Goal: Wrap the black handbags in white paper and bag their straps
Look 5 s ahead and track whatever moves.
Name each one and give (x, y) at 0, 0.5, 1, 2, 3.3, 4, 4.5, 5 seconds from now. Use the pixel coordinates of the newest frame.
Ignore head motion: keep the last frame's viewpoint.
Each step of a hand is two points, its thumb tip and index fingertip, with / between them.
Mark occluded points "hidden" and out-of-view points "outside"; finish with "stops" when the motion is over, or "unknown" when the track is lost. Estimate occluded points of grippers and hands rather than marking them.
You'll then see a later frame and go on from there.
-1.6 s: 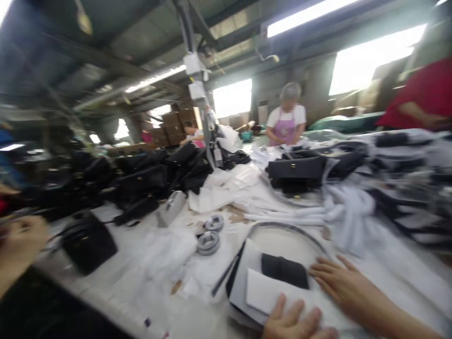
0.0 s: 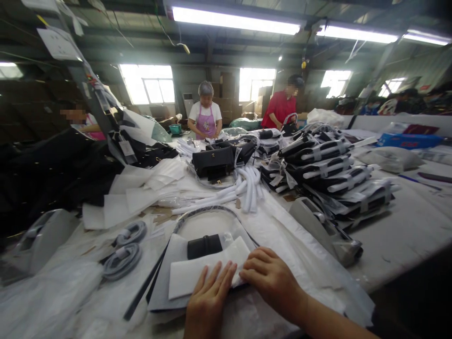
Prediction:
translucent white paper strip: (240, 275) (243, 297) (238, 273) (240, 271) (241, 275) (248, 326) (247, 315) (247, 303)
left hand: (224, 289)/(235, 267) (224, 290)/(238, 270) (223, 289)/(235, 268) (228, 290)/(242, 282) stops
right hand: (243, 275)/(239, 274) (254, 315)/(251, 313) (239, 273)/(236, 272) (245, 271)/(243, 274) (244, 277)/(243, 281) outside/(254, 337) unknown

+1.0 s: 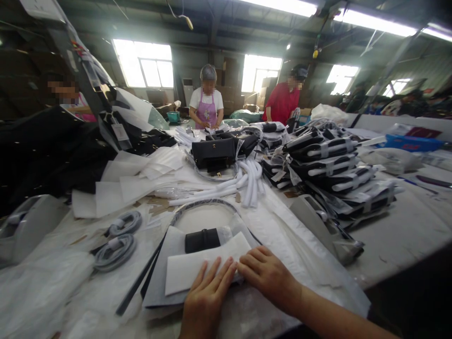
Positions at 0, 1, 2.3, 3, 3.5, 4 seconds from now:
translucent white paper strip: (239, 270) (239, 268) (241, 272) (246, 322) (248, 314) (250, 304)
left hand: (223, 287)/(236, 265) (227, 287)/(242, 280) stops
right hand: (241, 271)/(237, 269) (245, 268)/(243, 272) (244, 274)/(243, 278) outside/(253, 335) unknown

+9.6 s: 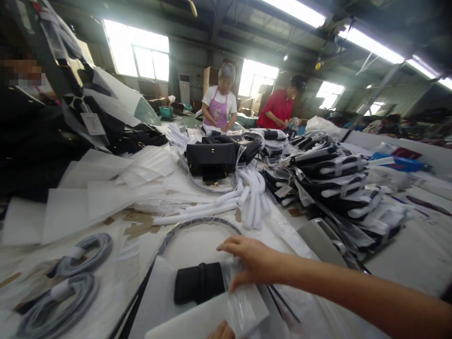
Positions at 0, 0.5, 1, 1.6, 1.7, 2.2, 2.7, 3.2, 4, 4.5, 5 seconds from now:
black handbag with white wrapping: (201, 309) (201, 311) (198, 324) (213, 304) (216, 303) (212, 297) (214, 305) (214, 306) (213, 299) hidden hidden
translucent white paper strip: (239, 299) (239, 305) (242, 306) (267, 289) stops
right hand: (232, 286)/(218, 249) (231, 305)/(210, 253) outside/(227, 317) (265, 311)/(243, 306) outside outside outside outside (291, 337)/(279, 320) outside outside/(193, 323)

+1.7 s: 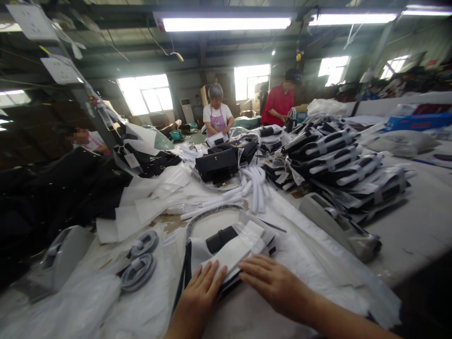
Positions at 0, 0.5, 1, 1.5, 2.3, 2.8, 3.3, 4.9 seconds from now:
left hand: (215, 285)/(227, 268) (215, 288)/(223, 271) (213, 293)/(226, 277) (215, 297)/(224, 276) (212, 292)/(221, 272) unknown
right hand: (256, 281)/(240, 279) (231, 307)/(225, 285) (232, 310)/(225, 301) (234, 314)/(226, 291) (291, 281)/(280, 270) (269, 307)/(266, 312) (228, 311)/(216, 271) (188, 224)/(190, 220)

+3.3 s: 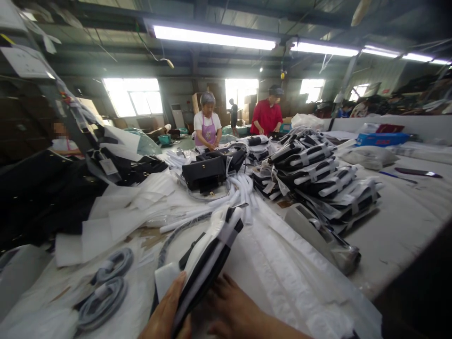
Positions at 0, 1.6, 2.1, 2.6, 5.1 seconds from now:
translucent white paper strip: hidden (165, 263) (169, 321) outside outside
right hand: outside/(197, 296) (169, 238)/(172, 234) (166, 286)/(170, 290) outside outside

